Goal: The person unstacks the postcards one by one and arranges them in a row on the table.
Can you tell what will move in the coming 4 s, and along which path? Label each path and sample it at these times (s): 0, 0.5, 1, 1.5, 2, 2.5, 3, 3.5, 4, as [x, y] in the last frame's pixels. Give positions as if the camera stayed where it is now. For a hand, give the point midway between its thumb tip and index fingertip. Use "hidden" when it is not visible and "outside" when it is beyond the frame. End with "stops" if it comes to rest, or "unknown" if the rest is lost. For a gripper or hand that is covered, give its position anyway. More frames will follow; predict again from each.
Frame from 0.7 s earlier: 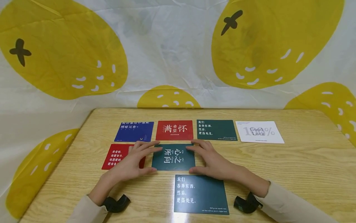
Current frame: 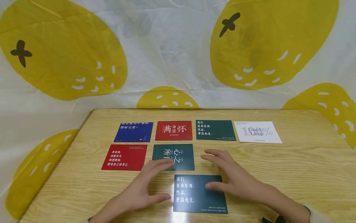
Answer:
dark green postcard with four lines of white text: [200, 194] [200, 194] [200, 194] [200, 193] [200, 195] [200, 195] [200, 194] [202, 188] [205, 178]
left hand: [176, 181] [182, 195] [185, 196] [185, 196] [185, 194] [186, 197] [186, 196] [185, 189] [187, 180]
right hand: [206, 172] [220, 191] [219, 192] [217, 191] [215, 193] [215, 193] [216, 197] [220, 193] [227, 182]

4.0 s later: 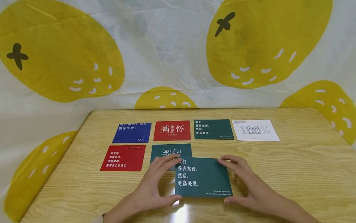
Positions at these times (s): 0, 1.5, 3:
dark green postcard with four lines of white text: [203, 177] [224, 156] [219, 157]
left hand: [185, 179] [209, 159] [206, 160]
right hand: [225, 181] [243, 161] [238, 162]

